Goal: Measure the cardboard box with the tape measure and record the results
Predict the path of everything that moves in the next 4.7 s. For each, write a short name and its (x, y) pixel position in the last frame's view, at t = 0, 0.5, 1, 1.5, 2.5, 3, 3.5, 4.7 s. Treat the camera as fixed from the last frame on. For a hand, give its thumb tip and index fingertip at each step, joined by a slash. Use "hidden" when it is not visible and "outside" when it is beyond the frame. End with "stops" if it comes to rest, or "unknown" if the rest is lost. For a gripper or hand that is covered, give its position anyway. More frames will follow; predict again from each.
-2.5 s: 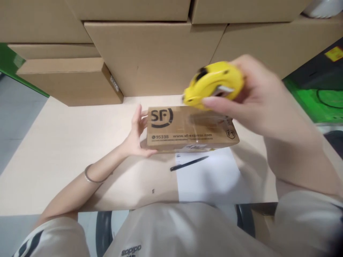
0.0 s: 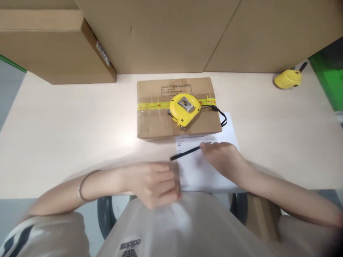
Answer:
black pen: hidden (219, 155) (211, 155) (211, 154) (215, 154) (214, 154) (214, 155) (191, 160)
left hand: (174, 190)/(169, 187) (181, 174)/(190, 169) (179, 172)/(188, 167) (179, 173)/(188, 167) (179, 173)/(188, 167) (181, 174)/(188, 167) (180, 174)/(188, 167) (151, 145)/(156, 140)

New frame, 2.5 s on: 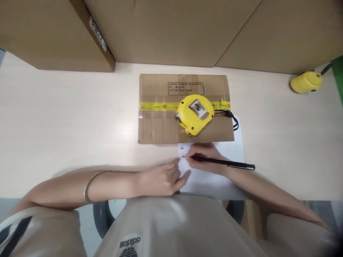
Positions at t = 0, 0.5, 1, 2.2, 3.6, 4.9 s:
small cardboard box with yellow tape: (185, 109) (185, 109) (185, 109) (185, 109) (190, 126) (190, 125)
yellow tape measure with metal clip: (195, 114) (195, 114) (195, 114) (195, 114) (155, 107) (235, 105)
black pen: (221, 162) (220, 162) (220, 163) (192, 164) hidden (197, 160)
left hand: (179, 179)/(189, 172) (181, 180)/(190, 173) (181, 179)/(190, 173) (153, 154)/(159, 148) (133, 104)/(151, 94) (128, 98)/(152, 100)
right hand: (189, 158)/(190, 162) (190, 157)/(192, 162) (191, 157)/(192, 163) (216, 157)/(213, 160) (154, 120)/(151, 99) (222, 120)/(227, 105)

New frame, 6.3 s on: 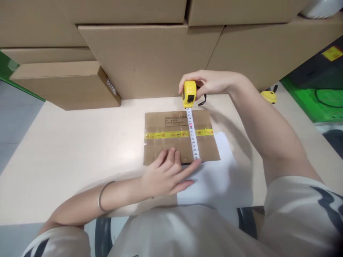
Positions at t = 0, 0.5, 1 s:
yellow tape measure with metal clip: (189, 94) (199, 138) (229, 127)
left hand: (192, 184)/(199, 161) (186, 178)/(190, 162) (145, 118)/(154, 120)
right hand: (189, 103)/(181, 95) (201, 140)/(192, 139) (220, 134)/(225, 128)

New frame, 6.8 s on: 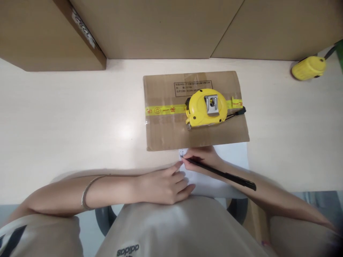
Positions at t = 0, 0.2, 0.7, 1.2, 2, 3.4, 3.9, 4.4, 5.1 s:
yellow tape measure with metal clip: (207, 108) (207, 108) (207, 108) (207, 108) (207, 108) (207, 108) (207, 108) (207, 108) (269, 74)
black pen: (221, 173) (220, 174) (223, 175) (219, 175) (220, 177) (225, 199) (218, 155) (221, 148) (221, 148)
left hand: (183, 187)/(194, 186) (183, 187)/(194, 186) (183, 187)/(194, 186) (183, 187)/(195, 186) (183, 187)/(194, 186) (182, 185)/(194, 185) (185, 194)/(191, 178) unknown
right hand: (187, 160)/(190, 166) (187, 161)/(189, 166) (187, 159)/(191, 164) (186, 156)/(189, 163) (187, 157)/(190, 163) (201, 161)/(201, 165) (243, 153)/(237, 152) (289, 119)/(283, 108) (247, 105)/(259, 62)

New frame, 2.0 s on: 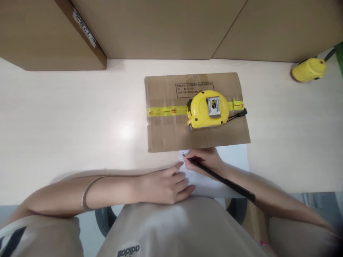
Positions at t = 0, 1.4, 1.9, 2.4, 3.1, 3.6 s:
small cardboard box with yellow tape: (196, 111) (196, 111) (196, 111) (196, 111) (196, 117) (198, 119)
yellow tape measure with metal clip: (208, 109) (208, 109) (208, 109) (208, 109) (272, 76) (173, 95)
black pen: (221, 178) (226, 201) (219, 156) (221, 149) stops
left hand: (183, 187)/(194, 187) (182, 186)/(195, 186) (186, 194)/(191, 179) unknown
right hand: (188, 158)/(191, 164) (201, 162)/(202, 166) (243, 154)/(238, 153) (291, 122)/(285, 110) (249, 107)/(262, 65) (170, 115)/(162, 81)

